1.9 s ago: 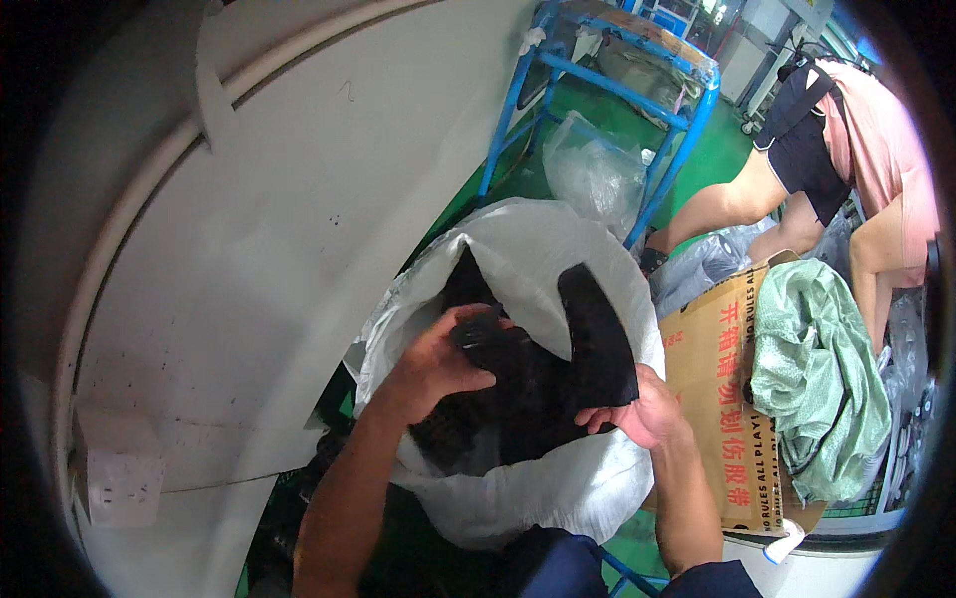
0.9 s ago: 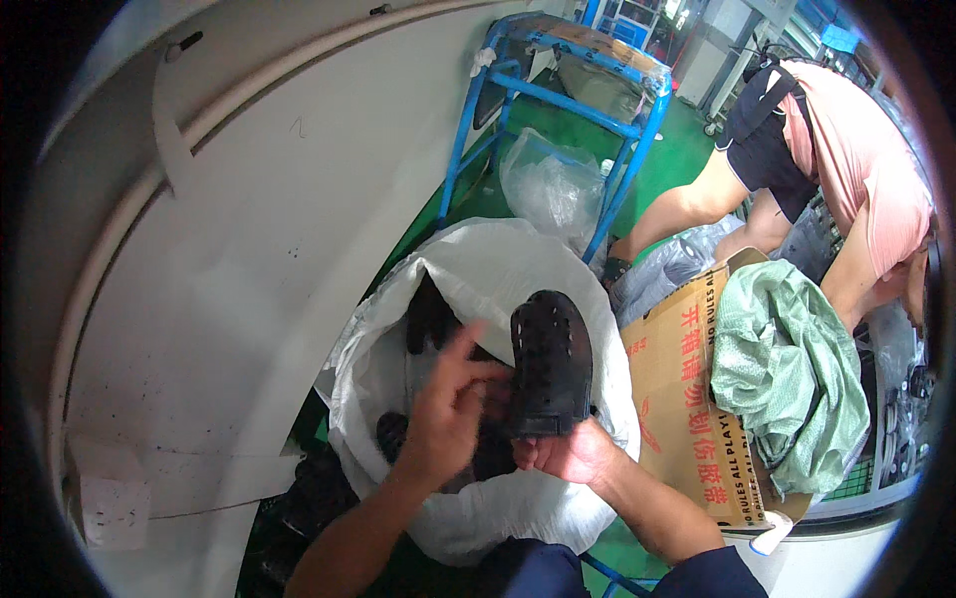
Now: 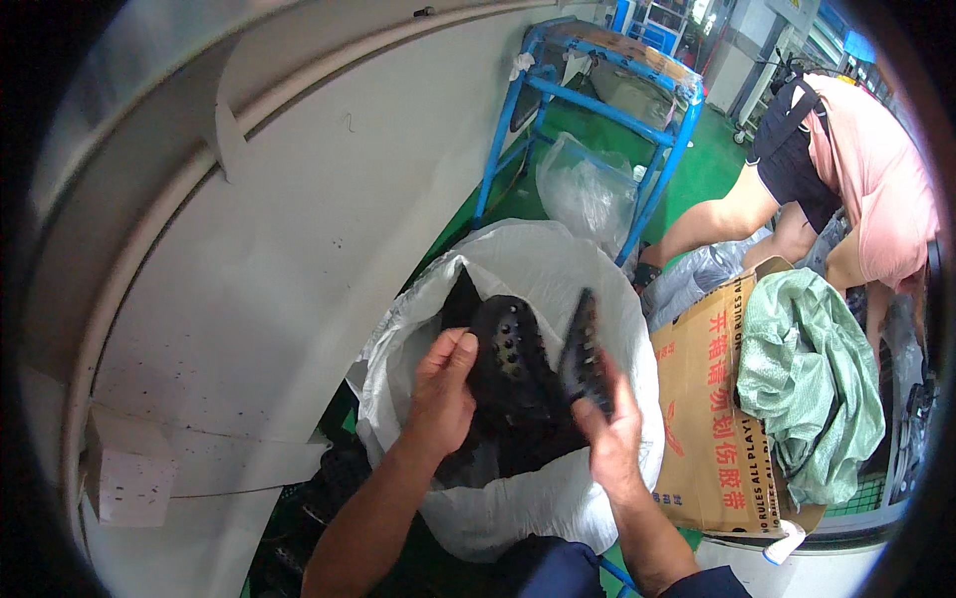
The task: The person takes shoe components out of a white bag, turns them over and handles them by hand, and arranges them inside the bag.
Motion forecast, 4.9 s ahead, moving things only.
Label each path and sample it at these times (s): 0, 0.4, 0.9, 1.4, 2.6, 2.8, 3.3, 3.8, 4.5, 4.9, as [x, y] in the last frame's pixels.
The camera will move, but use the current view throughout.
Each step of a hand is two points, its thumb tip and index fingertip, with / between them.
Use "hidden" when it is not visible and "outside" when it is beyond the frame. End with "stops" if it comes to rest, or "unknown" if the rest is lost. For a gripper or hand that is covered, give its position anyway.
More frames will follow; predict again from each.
stack of black perforated shoe pieces: [512, 359] [486, 358] [503, 363] [486, 358] [416, 377] [418, 371] [444, 353] [481, 373] [501, 398] [504, 401]
black perforated shoe piece: hidden hidden hidden hidden hidden [508, 379] [566, 461] [537, 460] hidden hidden
left hand: [470, 340]/[484, 341] [440, 332]/[457, 333] [468, 342]/[480, 327] [464, 356]/[472, 328] [401, 340]/[403, 340] [408, 339]/[413, 338] [421, 336]/[428, 323] [477, 361]/[463, 337] [498, 381]/[495, 372] [484, 375]/[486, 364]
right hand: [572, 406]/[600, 353] [556, 400]/[582, 349] [500, 418]/[546, 353] [495, 418]/[535, 358] [529, 387]/[525, 366] [546, 389]/[538, 373] [561, 392]/[505, 393] [530, 397]/[489, 415] [505, 375]/[522, 349] [521, 346]/[534, 327]

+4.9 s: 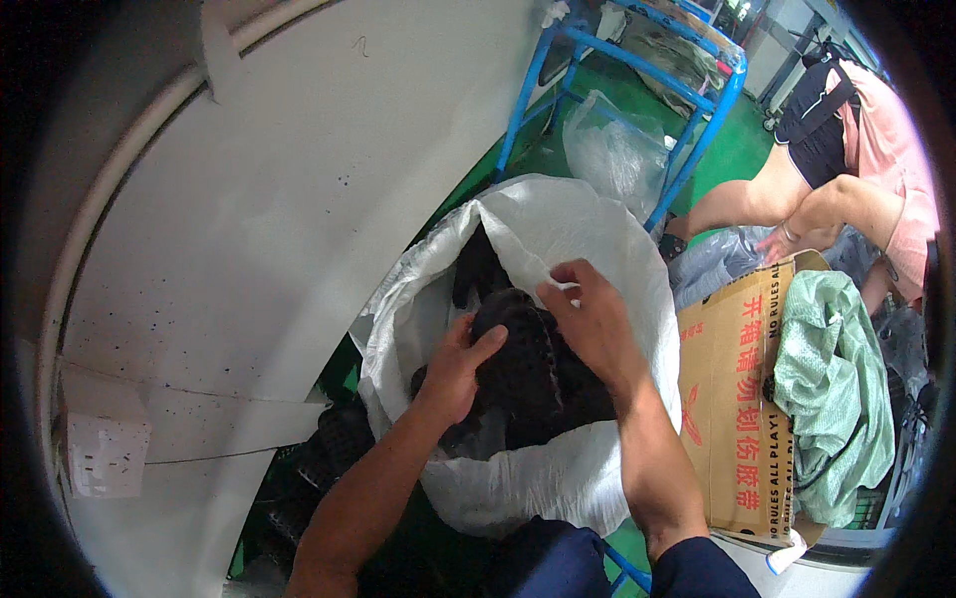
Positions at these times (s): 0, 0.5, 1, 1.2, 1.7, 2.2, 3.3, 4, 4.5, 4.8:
stack of black perforated shoe pieces: [517, 350] [448, 320] [448, 313] [452, 324] [448, 332] stops
thick stack of black perforated shoe pieces: hidden hidden hidden hidden hidden [560, 291] [552, 297] [478, 342] [487, 359] [494, 343]
thin stack of black perforated shoe pieces: hidden hidden hidden hidden hidden hidden hidden hidden [502, 435] [517, 419]
left hand: [497, 324]/[501, 315] [443, 288]/[446, 276] [423, 321]/[425, 315] [409, 351]/[397, 325] [428, 357]/[421, 337] [465, 344]/[459, 321] [491, 358]/[485, 341] [477, 341]/[481, 311] [529, 360]/[542, 310] [540, 334]/[535, 285]
right hand: [541, 298]/[558, 280] [482, 354]/[503, 295] [473, 328]/[482, 287] [452, 341]/[468, 309] [514, 325]/[515, 316] [610, 252]/[619, 229] [566, 317]/[587, 269] [532, 385]/[564, 313] [527, 398]/[567, 306] [555, 365]/[557, 357]

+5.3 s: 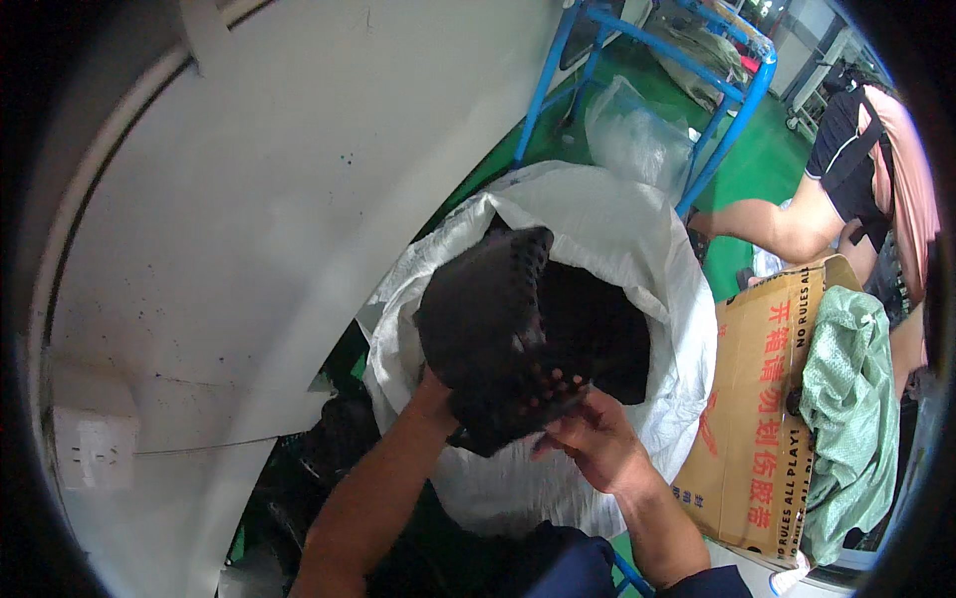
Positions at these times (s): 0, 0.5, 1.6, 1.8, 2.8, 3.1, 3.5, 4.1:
thick stack of black perforated shoe pieces: [485, 306] [452, 229] [395, 269] [380, 278] [383, 284] [398, 291] [456, 351] [480, 249]
thin stack of black perforated shoe pieces: [523, 407] [481, 341] [507, 361] [490, 383] [496, 353] stops
left hand: [487, 322]/[506, 301] [460, 287]/[480, 266] [381, 265]/[419, 247] [367, 270]/[405, 259] [363, 276]/[396, 265] [366, 282]/[406, 280] [448, 345]/[461, 308] [431, 269]/[451, 346]
right hand: [548, 422]/[531, 387] [517, 372]/[512, 309] [506, 380]/[528, 348] [483, 380]/[511, 375] [467, 330]/[472, 304] [452, 330]/[454, 297] [511, 384]/[467, 298] [532, 318]/[507, 258]

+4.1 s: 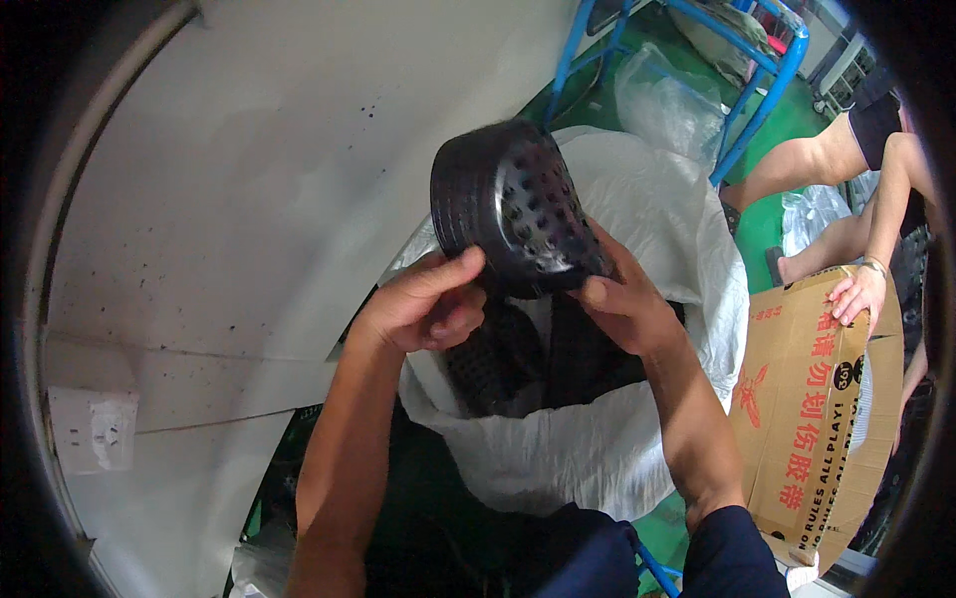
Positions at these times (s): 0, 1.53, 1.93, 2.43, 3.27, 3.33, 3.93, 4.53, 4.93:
white woven sack: [571, 323] [571, 323] [586, 316] [586, 321] [569, 309] [570, 312] [573, 300] stops
thick stack of black perforated shoe pieces: [515, 209] [535, 248] [528, 246] [528, 246] [528, 246] [528, 246] [528, 246] [528, 246] hidden
small stack of black perforated shoe pieces: hidden hidden [647, 342] [647, 342] [647, 253] [641, 261] [613, 456] [641, 374] [622, 322]
left hand: [464, 227]/[483, 310] [493, 315]/[487, 292] [626, 451]/[611, 418] [642, 505]/[635, 509] [621, 427]/[606, 441] [599, 418]/[581, 416] [603, 456]/[586, 428] [593, 417]/[582, 377] [604, 360]/[600, 303]
right hand: [572, 279]/[544, 220] [560, 277]/[565, 233] [687, 384]/[688, 357] [683, 310]/[694, 302] [665, 265]/[670, 271] [664, 291]/[667, 296] [643, 489]/[640, 469] [688, 384]/[692, 370] [633, 387]/[656, 327]

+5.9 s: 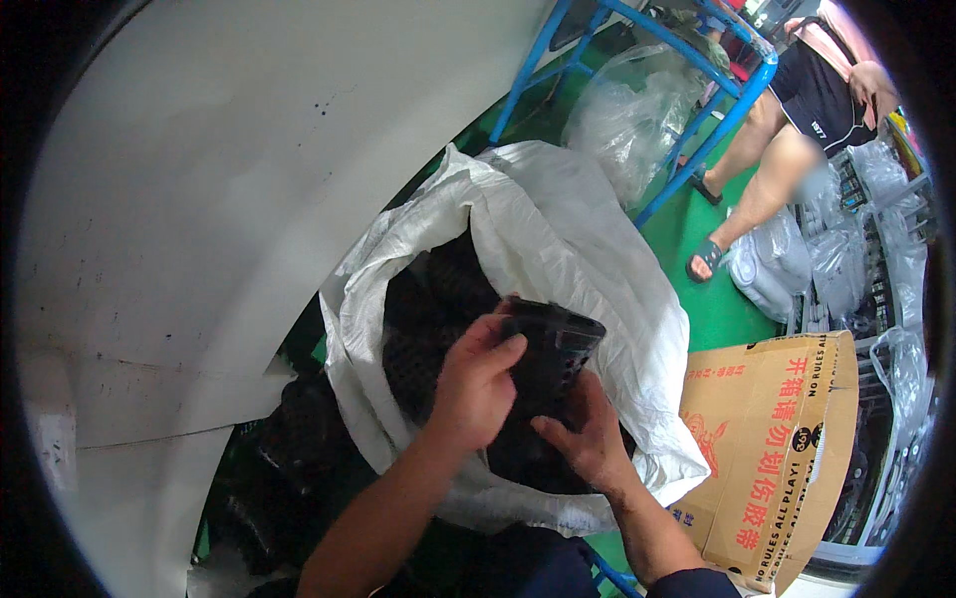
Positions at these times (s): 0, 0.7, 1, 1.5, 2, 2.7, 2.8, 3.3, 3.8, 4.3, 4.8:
small stack of black perforated shoe pieces: [547, 359] [451, 287] [431, 278] [454, 325] [441, 335] [423, 294] [418, 291] hidden hidden hidden hidden
small stack of black perforated shoe pieces: hidden hidden hidden hidden hidden hidden hidden [597, 451] [593, 416] [575, 444] [600, 420]
left hand: [516, 340]/[524, 312] [457, 302]/[448, 281] [403, 283]/[426, 270] [397, 289]/[395, 288] [409, 341]/[387, 331] [354, 310]/[342, 306] [355, 296]/[346, 298] [482, 373]/[475, 360] [557, 504]/[546, 503] [536, 478]/[554, 447] [524, 415]/[536, 386]
right hand: [537, 427]/[566, 368] [526, 298]/[524, 205] [434, 340]/[478, 277] [491, 367]/[507, 329] [438, 423]/[456, 382] [439, 302]/[464, 298] [422, 293]/[449, 292] [603, 386]/[605, 390] [627, 444]/[639, 418] [597, 461]/[602, 440] [676, 408]/[676, 381]

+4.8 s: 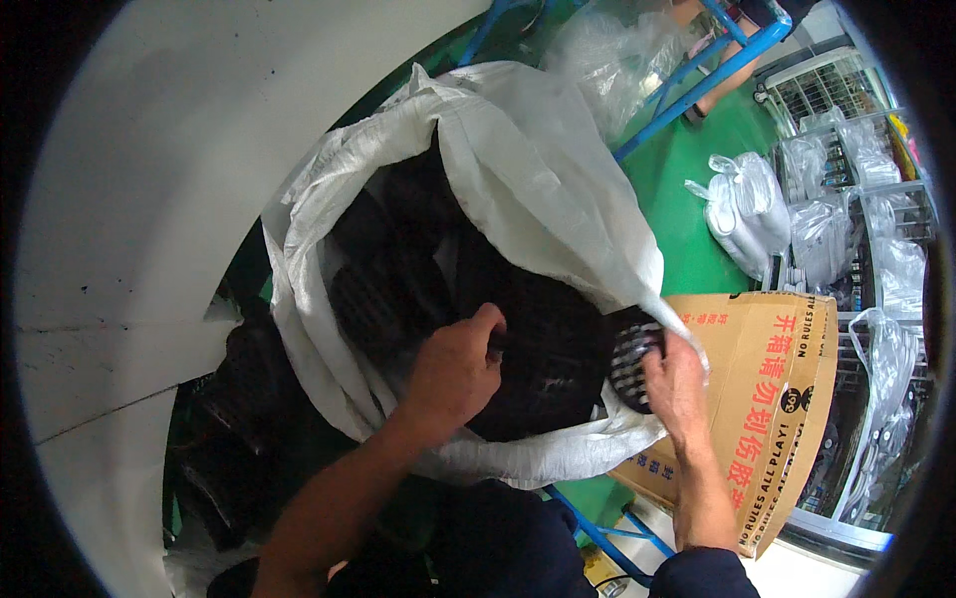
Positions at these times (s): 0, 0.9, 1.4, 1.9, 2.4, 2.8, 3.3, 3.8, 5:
small stack of black perforated shoe pieces: [575, 363] [549, 332] [504, 370] [453, 190] [358, 216] stops
bundle of black perforated shoe pieces: hidden hidden hidden hidden hidden hidden [556, 323] [556, 323] [526, 301]
left hand: [488, 357]/[501, 324] [536, 343]/[536, 303] [501, 321]/[531, 316] [430, 180]/[433, 156] [307, 256]/[304, 211] [315, 241]/[318, 192] [557, 412]/[555, 398] [571, 489]/[598, 481] [500, 327]/[488, 300]
right hand: [656, 354]/[655, 324] [586, 303]/[595, 270] [565, 428]/[514, 418] [474, 255]/[505, 194] [370, 214]/[398, 191] [444, 243]/[443, 242] [618, 300]/[614, 288] [589, 332]/[590, 278] [535, 324]/[567, 281]

